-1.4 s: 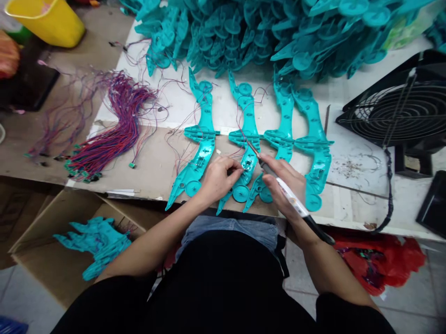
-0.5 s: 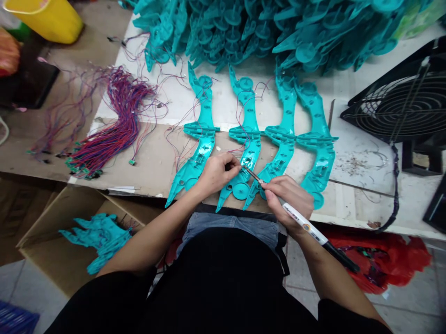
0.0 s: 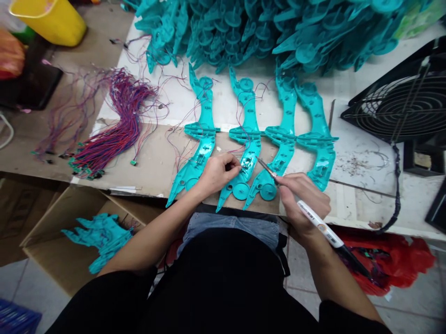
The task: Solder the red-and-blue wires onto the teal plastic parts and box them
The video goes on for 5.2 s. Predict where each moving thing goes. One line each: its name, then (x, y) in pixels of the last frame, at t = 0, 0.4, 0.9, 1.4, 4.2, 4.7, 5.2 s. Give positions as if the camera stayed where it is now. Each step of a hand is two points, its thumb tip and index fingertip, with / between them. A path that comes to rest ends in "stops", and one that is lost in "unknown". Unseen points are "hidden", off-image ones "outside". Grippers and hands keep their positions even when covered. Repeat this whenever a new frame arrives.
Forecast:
white soldering iron: (309, 212) (292, 182) (296, 175) (296, 178) (315, 136) outside outside
teal plastic part: (248, 135) (248, 135) (250, 133) (201, 119) stops
left hand: (238, 167)/(238, 169) (238, 167)/(239, 167) (260, 159)/(251, 136) (208, 149)/(204, 131) unknown
right hand: (279, 187)/(273, 178) (276, 166)/(274, 153) (281, 160)/(280, 147) (275, 162)/(276, 145) (275, 97)/(279, 81) outside outside

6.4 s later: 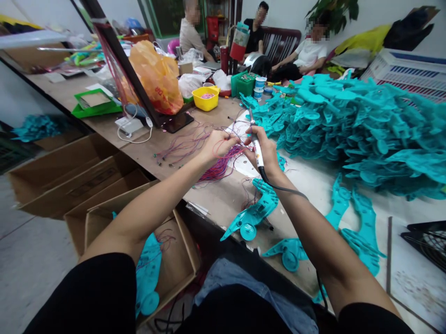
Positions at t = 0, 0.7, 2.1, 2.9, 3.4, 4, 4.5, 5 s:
white soldering iron: (257, 148) (265, 147) (264, 152) (271, 154) (255, 152) (253, 150) (392, 144) outside
red-and-blue wire: (240, 141) (243, 143) (245, 152) (244, 151) (244, 146) (231, 140) (284, 123) (338, 221)
right hand: (242, 147)/(245, 132) (249, 146)/(254, 134) (246, 150)/(253, 136) (248, 151)/(257, 140) (238, 150)/(244, 143) (243, 150)/(243, 141) (338, 129)/(370, 114) (389, 222)/(394, 208)

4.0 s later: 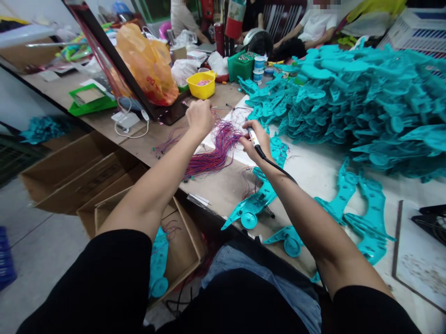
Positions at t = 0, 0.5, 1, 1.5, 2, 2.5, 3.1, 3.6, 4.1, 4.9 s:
white soldering iron: (253, 137) (412, 115) outside (356, 235) (352, 248) (369, 269) outside outside outside outside
teal plastic part: (330, 210) (330, 210) (330, 210) (325, 221) (331, 223) (326, 221) stops
red-and-blue wire: (229, 128) (282, 100) (344, 207) (306, 216) (316, 227) (325, 231) (327, 233) (326, 240) (324, 237) (323, 245)
left hand: (212, 105)/(212, 107) (233, 75)/(229, 94) (315, 216)/(308, 216) (304, 216)/(302, 222) (320, 232)/(312, 223) (333, 236)/(320, 234) (328, 241)/(321, 240) (331, 250)/(318, 245) (327, 243)/(318, 242) (320, 249)/(315, 248)
right hand: (241, 137)/(241, 128) (346, 102)/(386, 79) (402, 206)/(409, 191) (339, 216)/(337, 205) (341, 235)/(333, 221) (356, 251)/(351, 239) outside outside/(442, 304) unknown

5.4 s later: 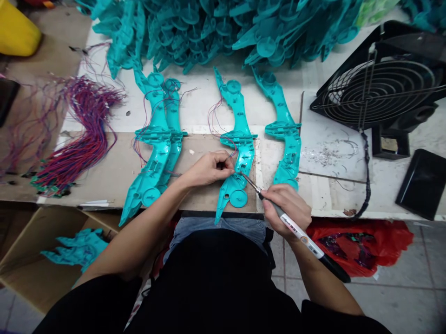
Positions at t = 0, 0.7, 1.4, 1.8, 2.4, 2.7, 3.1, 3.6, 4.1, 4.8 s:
white soldering iron: (290, 223) (296, 223) (259, 163) (270, 171) (297, 212) (295, 214) (298, 214) (283, 205) (257, 190) (272, 196)
left hand: (233, 172)/(230, 173) (234, 172)/(230, 173) (234, 169)/(234, 167) (242, 161)/(237, 163) (239, 166)/(237, 167) (240, 166)/(237, 167) (239, 166)/(237, 167) (239, 166)/(237, 167) (241, 165)/(240, 164) (236, 172)/(233, 172)
right hand: (263, 199)/(258, 194) (267, 198)/(263, 188) (239, 152)/(232, 142) (250, 158)/(247, 143) (271, 188)/(264, 185) (269, 189)/(262, 187) (272, 187)/(266, 184) (260, 184)/(258, 175) (245, 173)/(238, 166) (250, 179)/(250, 162)

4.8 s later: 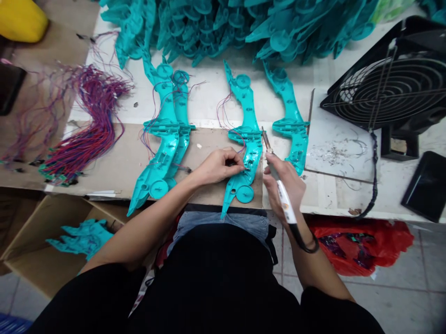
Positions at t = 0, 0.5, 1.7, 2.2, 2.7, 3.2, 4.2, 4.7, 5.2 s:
white soldering iron: (282, 193) (299, 223) (302, 223) (294, 226) (295, 227) (303, 230) (300, 227) (294, 230) (299, 227)
right hand: (260, 175)/(261, 158) (271, 196)/(265, 191) (273, 195)/(267, 191) (269, 198)/(262, 194) (269, 198)/(262, 194) (277, 196)/(272, 191) (273, 199)/(269, 193) (268, 201)/(263, 195) (273, 199)/(270, 193)

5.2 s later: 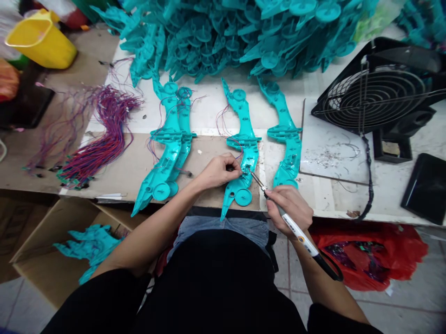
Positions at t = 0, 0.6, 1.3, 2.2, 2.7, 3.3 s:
white soldering iron: (292, 225) (313, 201) (291, 225) (304, 217) (305, 213) (313, 209)
right hand: (268, 199)/(263, 191) (290, 175)/(287, 166) (266, 200)/(260, 194) (279, 191)/(275, 183) (280, 188)/(275, 181) (290, 182)/(285, 174)

